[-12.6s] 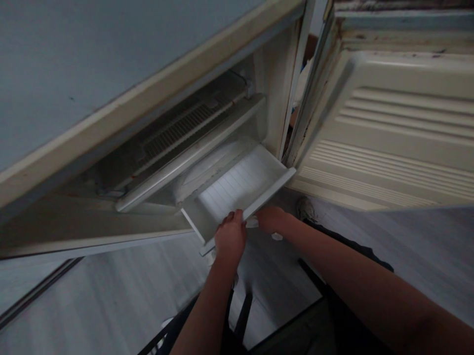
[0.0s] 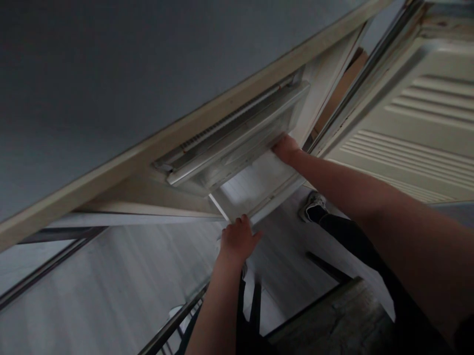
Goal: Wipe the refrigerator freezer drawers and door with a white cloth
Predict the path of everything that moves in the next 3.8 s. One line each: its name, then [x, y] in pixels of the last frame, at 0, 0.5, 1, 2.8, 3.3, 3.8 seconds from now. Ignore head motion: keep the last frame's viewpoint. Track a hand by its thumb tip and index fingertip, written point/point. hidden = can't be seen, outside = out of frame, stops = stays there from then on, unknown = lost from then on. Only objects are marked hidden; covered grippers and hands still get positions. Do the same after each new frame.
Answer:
white cloth: [288, 168] [290, 165] [287, 218] [269, 207] stops
white plastic freezer drawer: [256, 189] [257, 189] [264, 179] stops
left hand: [260, 232]/[245, 221] [259, 231]/[246, 220] [273, 223]/[268, 203] [272, 191]/[268, 198] [272, 193]/[267, 199] [272, 192]/[268, 202]

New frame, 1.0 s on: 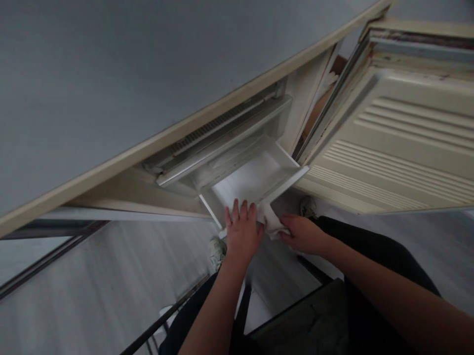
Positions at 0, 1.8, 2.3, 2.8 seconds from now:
white cloth: [272, 221] [256, 209] stops
left hand: [258, 225]/[254, 206] [259, 195]/[257, 201] stops

